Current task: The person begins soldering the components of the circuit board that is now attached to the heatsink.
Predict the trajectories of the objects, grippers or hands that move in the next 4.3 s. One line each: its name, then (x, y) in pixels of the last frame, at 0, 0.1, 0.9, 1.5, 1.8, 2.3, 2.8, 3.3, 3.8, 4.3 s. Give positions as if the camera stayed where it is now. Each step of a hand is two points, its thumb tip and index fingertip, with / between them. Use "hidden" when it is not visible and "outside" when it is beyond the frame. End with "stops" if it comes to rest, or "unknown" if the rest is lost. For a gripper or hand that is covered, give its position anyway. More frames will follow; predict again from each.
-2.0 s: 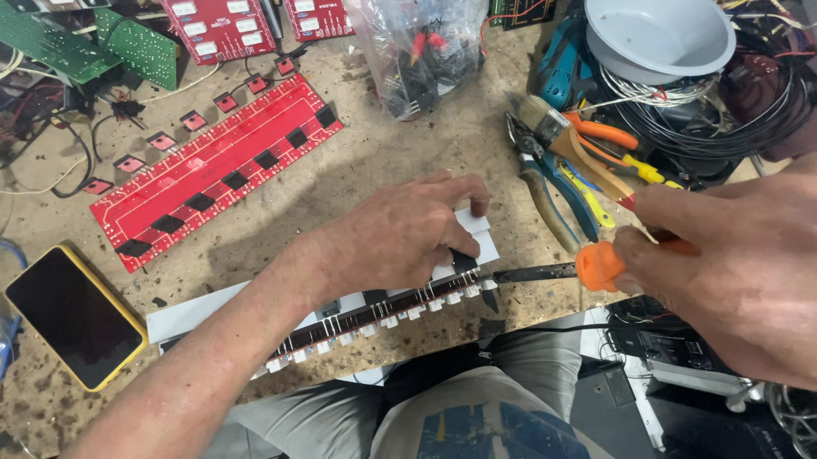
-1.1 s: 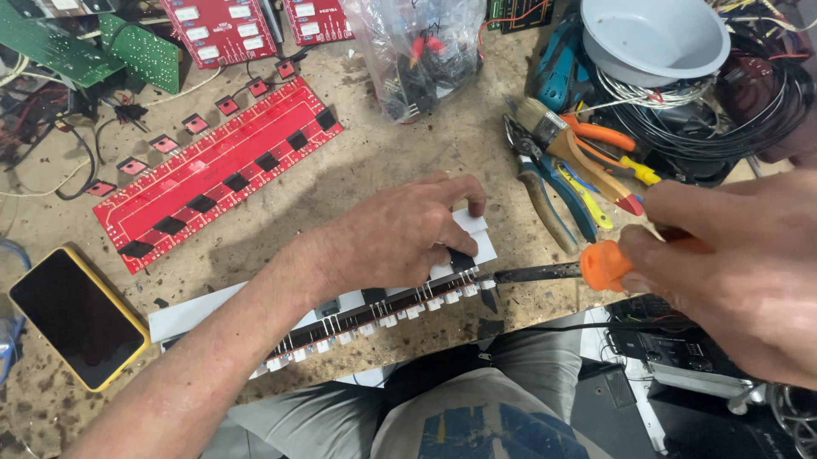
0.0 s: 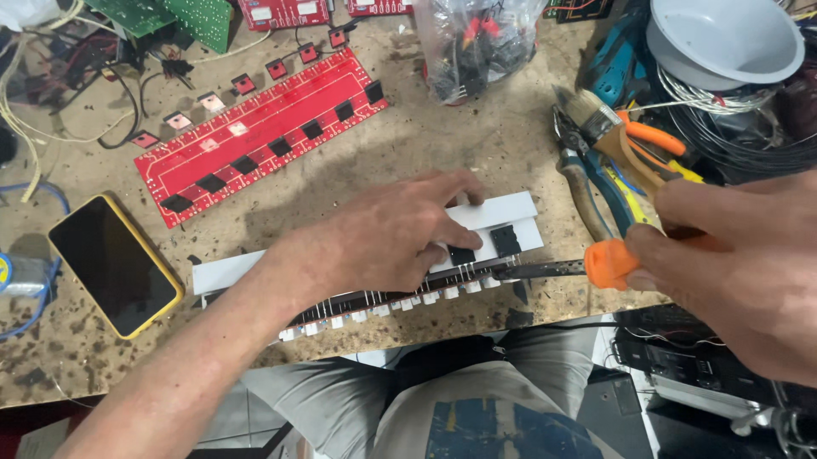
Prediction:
orange-handled soldering iron: (609, 265) (605, 266) (593, 255) stops
right hand: (642, 278)/(645, 240) (637, 276)/(645, 240) (634, 270)/(641, 237) (626, 277)/(623, 224) (640, 281)/(615, 220) (633, 275)/(642, 229) (636, 279)/(641, 230) (639, 280)/(649, 234) (641, 278)/(647, 232) (634, 278)/(653, 235)

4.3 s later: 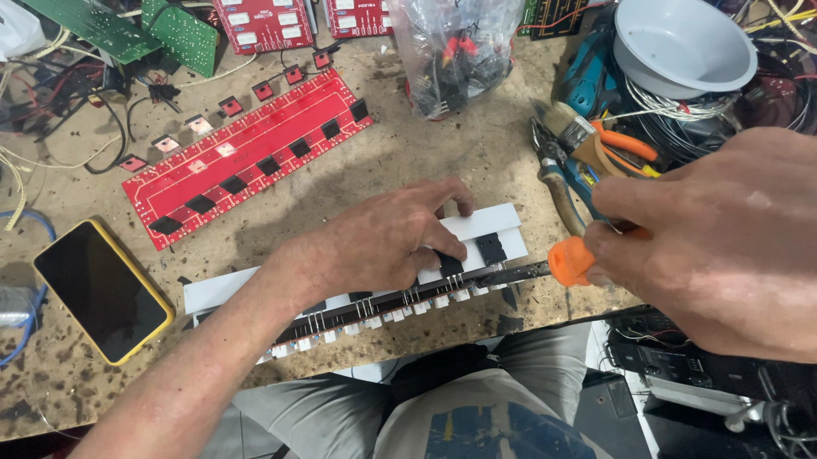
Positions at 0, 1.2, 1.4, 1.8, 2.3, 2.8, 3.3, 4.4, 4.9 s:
orange-handled soldering iron: (569, 261) (673, 234) (686, 231) (652, 173) (525, 178) (539, 194) (542, 219) (584, 213) (607, 226)
aluminium heatsink with attached circuit board: (359, 283) (367, 280) (371, 276) (377, 279) (377, 270) (382, 264) (377, 275) (403, 279) (429, 280)
left hand: (431, 265)/(456, 271) (417, 250)/(454, 239) (426, 278)/(461, 247) (451, 273)/(457, 233) (406, 270)/(462, 254) (439, 356)/(439, 223) (284, 387)/(171, 267) (292, 375)/(235, 295) (327, 378)/(261, 292)

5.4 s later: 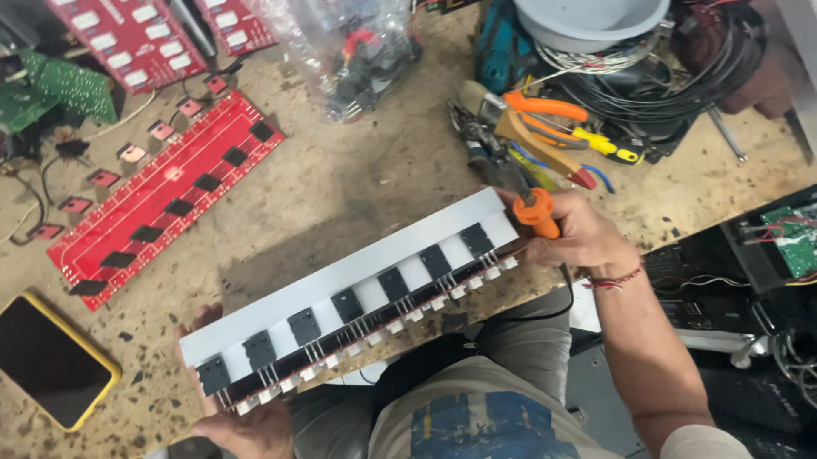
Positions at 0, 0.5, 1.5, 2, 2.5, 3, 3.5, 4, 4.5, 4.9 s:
orange-handled soldering iron: (534, 208) (534, 207) (683, 248) (612, 254) (596, 249) (573, 232) (574, 239) stops
left hand: (199, 432)/(192, 365) (201, 430)/(193, 331) (439, 305)/(417, 226) (433, 297)/(431, 251) (428, 296)/(425, 255) (426, 297)/(424, 256) (428, 295)/(425, 254) (436, 299)/(428, 252) (438, 301)/(449, 248) (438, 301)/(452, 251)
right hand: (527, 257)/(505, 211) (523, 254)/(497, 195) (703, 271)/(698, 203) (638, 273)/(614, 218) (625, 264)/(606, 212) (599, 240)/(588, 197) (616, 246)/(589, 200) (638, 250)/(582, 191) (621, 253)/(589, 196) (640, 250)/(584, 195)

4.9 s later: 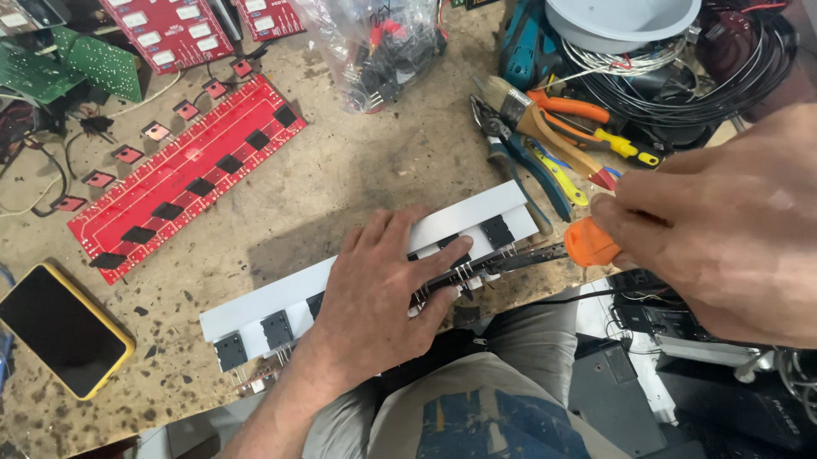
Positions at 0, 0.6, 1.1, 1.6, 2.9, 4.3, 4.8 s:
left hand: (452, 292)/(468, 243) (454, 293)/(470, 245) (453, 292)/(472, 248) (420, 270)/(479, 248) (440, 254)/(457, 258) (434, 250)/(452, 259) (435, 253)/(449, 260)
right hand: (659, 252)/(605, 194) (656, 251)/(611, 194) (679, 257)/(615, 198) (676, 250)/(620, 198) (640, 245)/(610, 192) (659, 236)/(594, 185) (674, 243)/(596, 190)

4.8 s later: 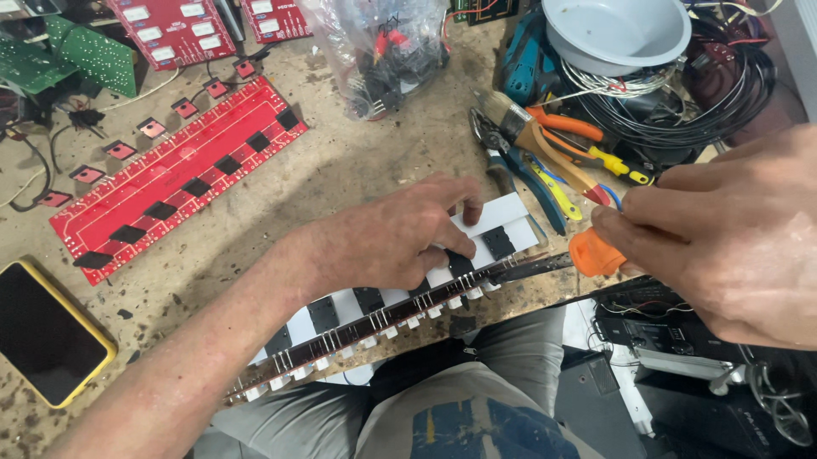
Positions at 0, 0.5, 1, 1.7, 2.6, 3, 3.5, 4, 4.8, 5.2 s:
orange-handled soldering iron: (594, 252) (593, 252) (594, 252) (594, 253) (594, 252) (599, 255) (563, 262) (544, 267) (538, 255) (536, 258)
left hand: (442, 262)/(455, 270) (441, 261)/(462, 268) (443, 262)/(462, 265) (443, 262)/(466, 268) (445, 264)/(465, 269) (444, 268)/(467, 269) (391, 297)/(419, 287) (388, 282)/(412, 289) stops
right hand: (673, 260)/(602, 206) (673, 267)/(601, 207) (673, 261)/(601, 206) (671, 267)/(601, 210) (677, 270)/(606, 210) (683, 261)/(612, 202) (595, 263)/(575, 214) (587, 276)/(550, 212) (591, 263)/(542, 209) (582, 262)/(546, 212)

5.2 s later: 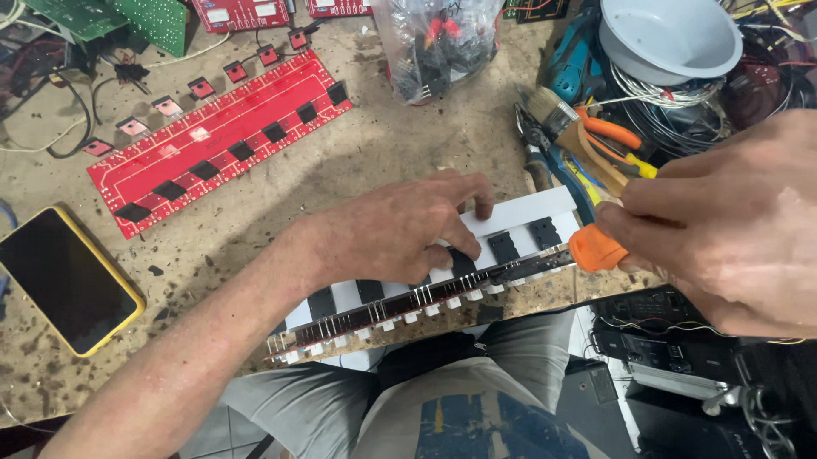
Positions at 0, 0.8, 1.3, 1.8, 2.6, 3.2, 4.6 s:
orange-handled soldering iron: (595, 247) (592, 251) (594, 252) (592, 253) (592, 253) (595, 250) (548, 263)
left hand: (448, 261)/(468, 268) (446, 269)/(472, 268) (452, 270)/(471, 271) (449, 264)/(474, 270) (450, 264)/(474, 272) (447, 261)/(471, 272) (400, 274)/(430, 280)
right hand: (644, 254)/(610, 203) (645, 264)/(610, 208) (647, 265)/(607, 207) (666, 270)/(603, 212) (671, 268)/(602, 210) (673, 274)/(609, 211) (592, 272)/(559, 217)

